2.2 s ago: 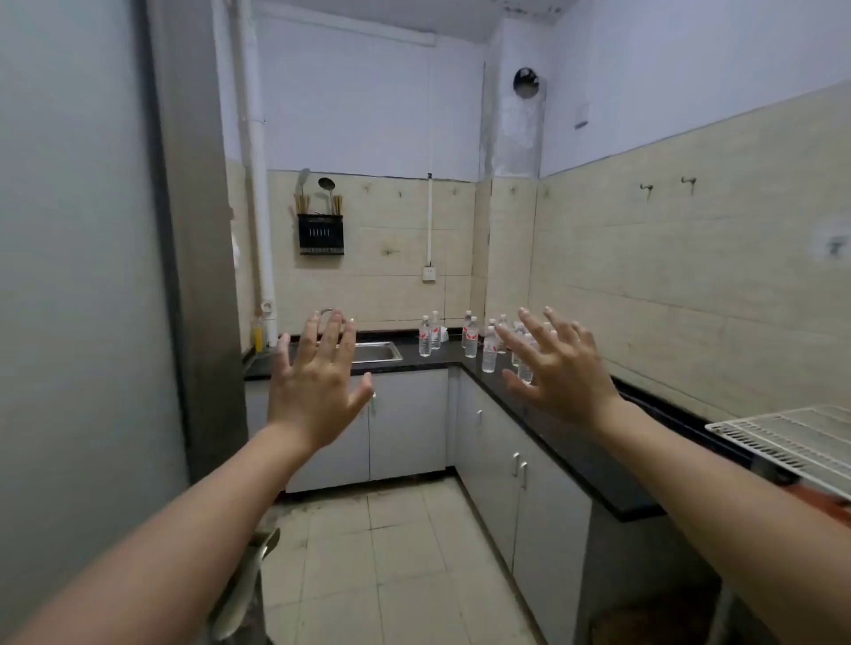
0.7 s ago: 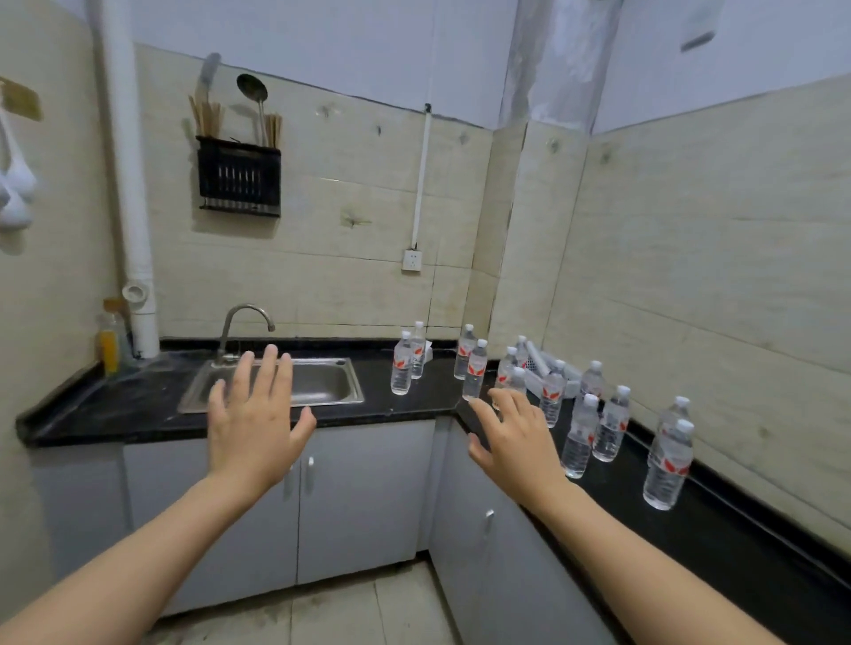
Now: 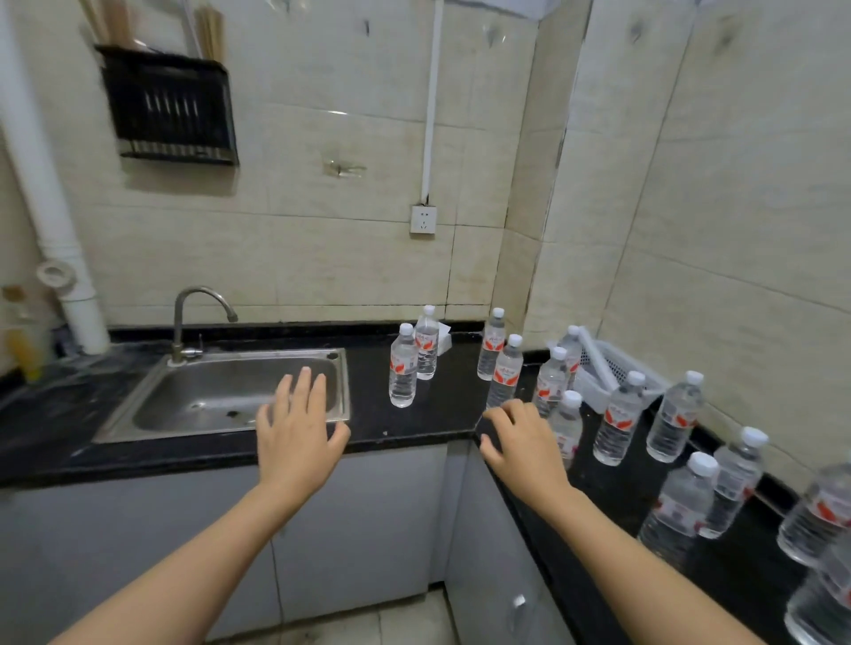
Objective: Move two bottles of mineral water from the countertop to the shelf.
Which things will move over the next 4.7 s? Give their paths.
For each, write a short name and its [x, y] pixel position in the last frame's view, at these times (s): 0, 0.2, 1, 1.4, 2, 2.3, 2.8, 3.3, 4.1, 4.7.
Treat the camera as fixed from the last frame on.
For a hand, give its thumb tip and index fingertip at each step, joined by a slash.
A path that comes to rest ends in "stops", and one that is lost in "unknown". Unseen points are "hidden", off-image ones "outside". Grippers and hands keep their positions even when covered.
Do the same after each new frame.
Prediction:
clear water bottle with red and white label: [403, 367] [403, 367] [403, 367] [403, 361] [378, 349] [372, 350] [367, 326] [427, 332] outside hidden
clear water bottle with red and white label: [425, 343] [425, 343] [425, 343] [425, 343] [422, 340] [424, 349] [437, 325] [502, 385] hidden hidden
left hand: [341, 413]/[318, 368] [343, 432]/[321, 395] [398, 380]/[381, 355] [410, 362]/[406, 352] [392, 341]/[377, 343] [385, 344]/[375, 340] [377, 312]/[379, 314] [436, 320]/[449, 325] unknown
right hand: [485, 453]/[488, 429] [460, 461]/[462, 439] [434, 374]/[440, 368] [430, 355]/[445, 351] [408, 342]/[428, 331] [411, 345]/[429, 337] [414, 320]/[444, 316] [482, 370]/[512, 366] unknown

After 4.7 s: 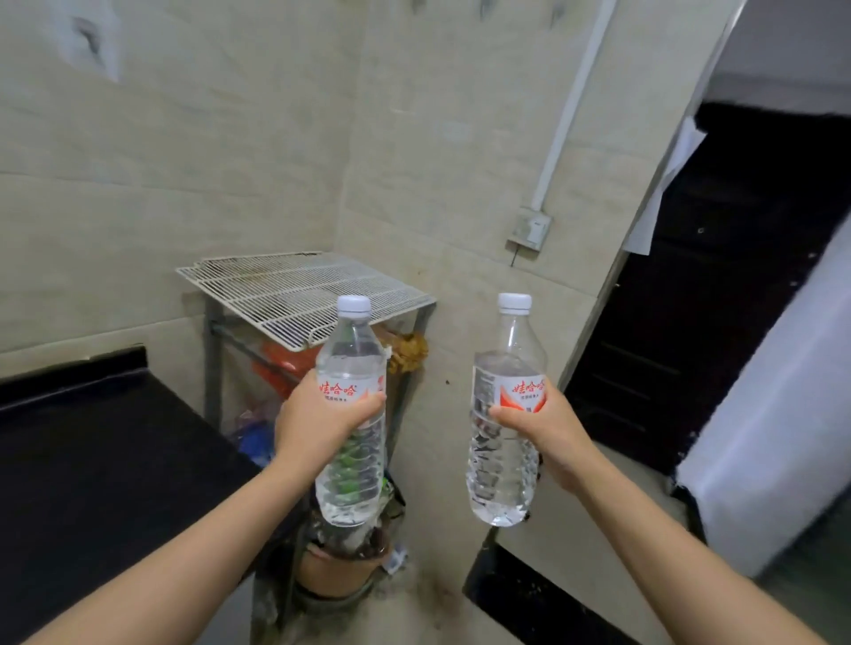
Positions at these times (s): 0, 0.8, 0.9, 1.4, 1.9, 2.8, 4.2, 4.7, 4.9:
clear water bottle with red and white label: [351, 412] [378, 261] [372, 247] [335, 229] [292, 214] [318, 218] hidden hidden hidden
clear water bottle with red and white label: [505, 411] [457, 274] [449, 264] [405, 232] [369, 222] [351, 213] hidden hidden hidden
left hand: [388, 394]/[360, 370] [399, 247]/[379, 247] [385, 235]/[373, 234] [354, 215]/[330, 224] [307, 202]/[283, 205] [333, 216]/[311, 212] [262, 360]/[225, 367] outside unknown
right hand: [484, 420]/[495, 378] [448, 279]/[445, 265] [436, 270]/[440, 254] [392, 234]/[400, 224] [358, 224]/[368, 215] [351, 219]/[357, 215] [273, 324]/[256, 323] outside outside

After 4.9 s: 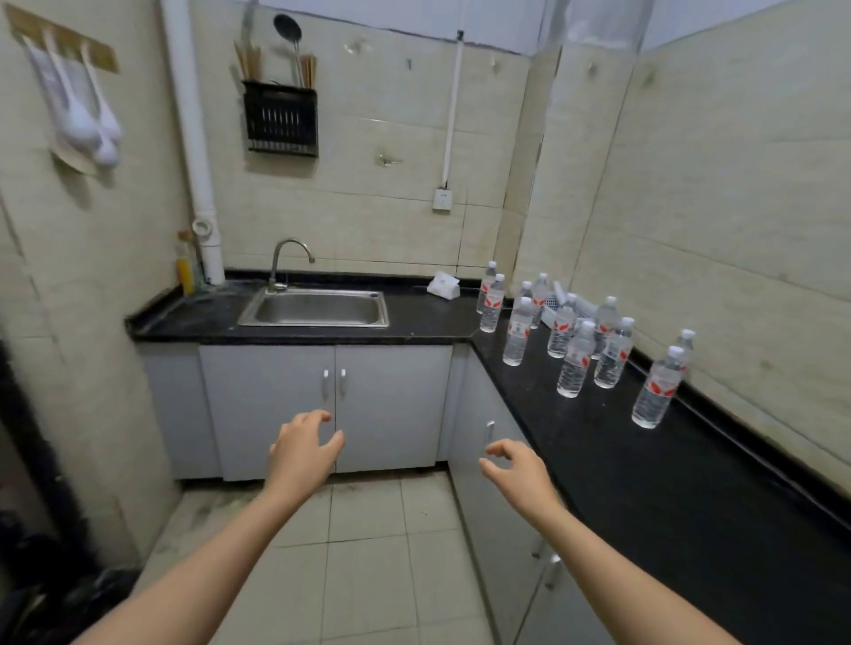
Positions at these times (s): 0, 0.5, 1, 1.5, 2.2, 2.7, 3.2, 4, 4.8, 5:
clear water bottle with red and white label: [487, 287] [487, 287] [487, 287] [487, 287] [487, 287] [487, 285] [474, 292] [464, 269] [538, 373] [594, 411]
clear water bottle with red and white label: [492, 305] [492, 305] [492, 305] [492, 305] [492, 304] [502, 311] [498, 310] [492, 295] [522, 456] [592, 519]
left hand: [338, 427]/[329, 413] [359, 352]/[354, 345] [369, 304]/[365, 301] [394, 268]/[393, 266] [461, 289]/[456, 276] [494, 291]/[481, 277] [480, 294]/[475, 289] [462, 274]/[478, 271] [527, 388]/[571, 391] [588, 443]/[629, 426]
right hand: [480, 458]/[484, 450] [454, 373]/[457, 369] [435, 327]/[438, 326] [447, 298]/[453, 300] [473, 297]/[494, 291] [494, 297]/[513, 293] [488, 296]/[508, 295] [476, 281]/[500, 280] [527, 438]/[564, 444] [600, 508]/[634, 502]

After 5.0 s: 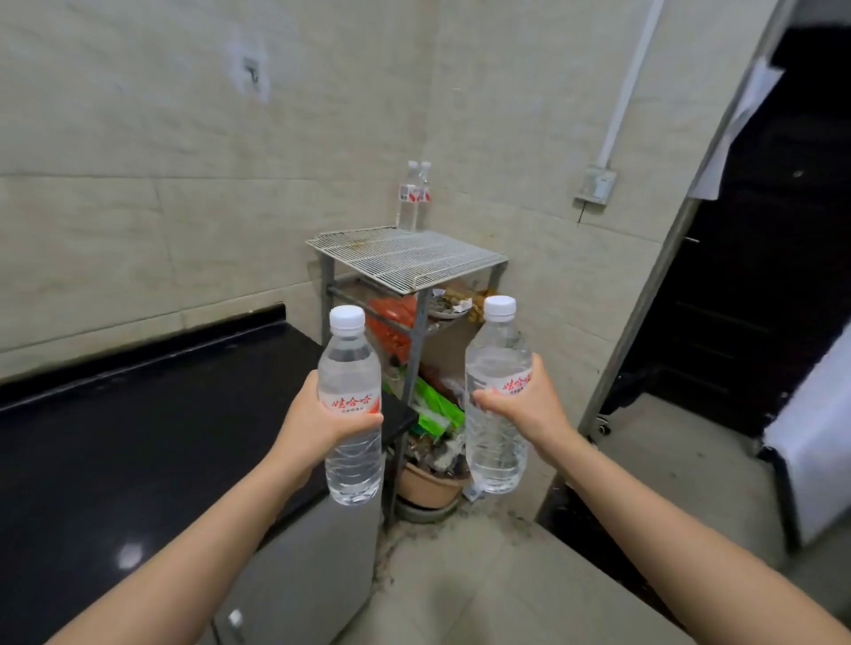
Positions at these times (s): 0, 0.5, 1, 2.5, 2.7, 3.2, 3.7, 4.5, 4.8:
clear water bottle with red and white label: [351, 406] [423, 264] [480, 237] [423, 188] [432, 191] [440, 192] [443, 194] hidden hidden
clear water bottle with red and white label: [497, 396] [504, 288] [545, 259] [444, 199] [444, 198] [448, 197] [459, 192] hidden hidden
left hand: [385, 420]/[362, 378] [442, 278]/[435, 260] [495, 250]/[487, 237] [430, 198]/[408, 192] [439, 200]/[418, 194] [440, 204]/[423, 192] [405, 222]/[386, 218] [560, 444]/[552, 462] [775, 609]/outside
right hand: [472, 399]/[493, 361] [488, 287]/[497, 277] [532, 258]/[540, 253] [433, 201]/[438, 191] [435, 205]/[439, 192] [445, 217]/[445, 207] [423, 209]/[417, 202] [478, 373]/[453, 373] [569, 468]/[539, 473]

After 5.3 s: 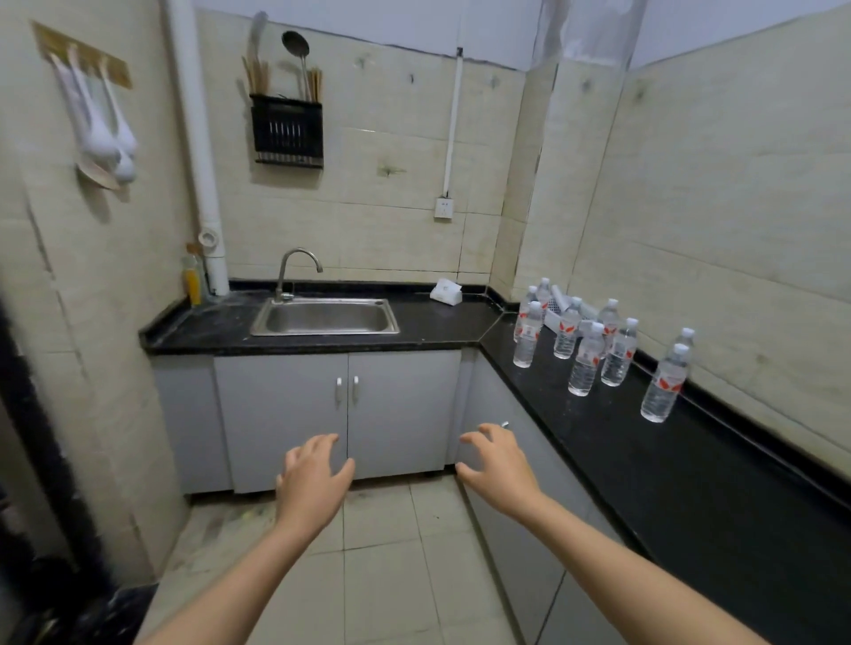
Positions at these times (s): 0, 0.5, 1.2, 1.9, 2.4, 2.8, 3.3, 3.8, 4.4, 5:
clear water bottle with red and white label: [527, 313] [527, 313] [527, 313] [527, 313] [527, 313] [525, 313] [526, 318] [522, 318] [528, 333] [575, 404]
clear water bottle with red and white label: [528, 335] [528, 335] [528, 335] [528, 335] [532, 325] [538, 333] [536, 327] [536, 332] [515, 348] [517, 436]
left hand: [349, 452]/[334, 429] [321, 344]/[310, 334] [381, 298]/[378, 295] [478, 303]/[477, 300] [508, 317]/[505, 310] [528, 317]/[530, 302] [530, 321]/[531, 309] [525, 319]/[529, 312] [526, 337]/[542, 323] [566, 404]/[602, 396]
right hand: [456, 460]/[460, 432] [424, 352]/[429, 337] [453, 317]/[462, 312] [514, 325]/[543, 324] [522, 315]/[544, 314] [532, 319]/[553, 320] [528, 316]/[550, 316] [535, 321]/[552, 318] [515, 334]/[538, 324] [524, 416]/[551, 402]

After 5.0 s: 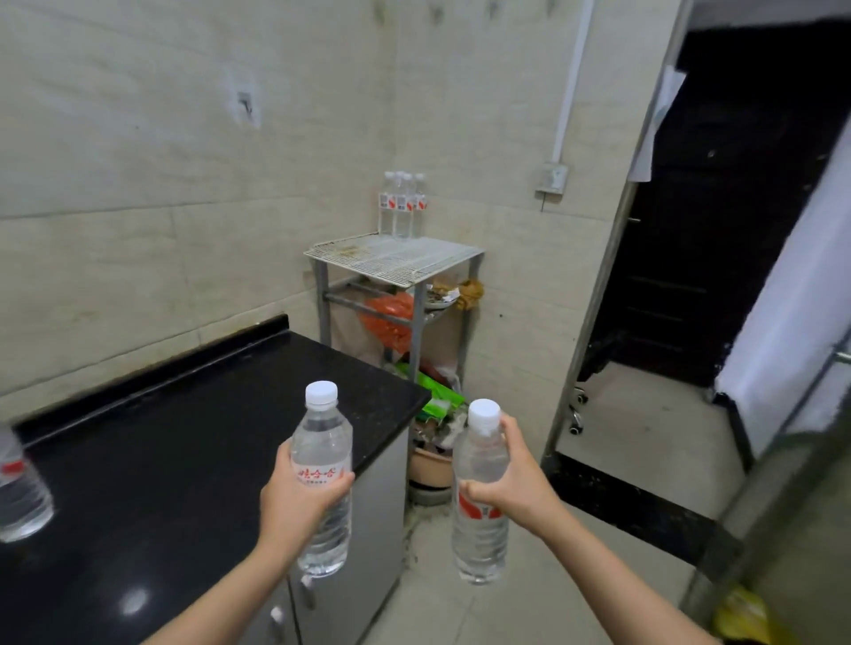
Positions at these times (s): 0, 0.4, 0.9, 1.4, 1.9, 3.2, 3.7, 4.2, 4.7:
clear water bottle with red and white label: [322, 479] [416, 364] [450, 318] [467, 242] [430, 208] [414, 209] [429, 211] stops
clear water bottle with red and white label: [480, 492] [514, 371] [545, 319] [536, 254] [482, 210] [434, 210] stops
left hand: [353, 475]/[317, 434] [437, 361]/[409, 335] [469, 311]/[444, 292] [482, 238]/[460, 221] [443, 202]/[423, 195] [422, 204]/[406, 195] [441, 206]/[415, 198] [436, 226]/[419, 208] [438, 225]/[416, 208]
right hand: [458, 487]/[473, 421] [495, 364]/[509, 322] [535, 312]/[544, 282] [530, 249]/[538, 223] [478, 202]/[482, 181] [428, 212]/[436, 192] [434, 213]/[433, 192] [432, 227]/[434, 217] [433, 227]/[439, 212]

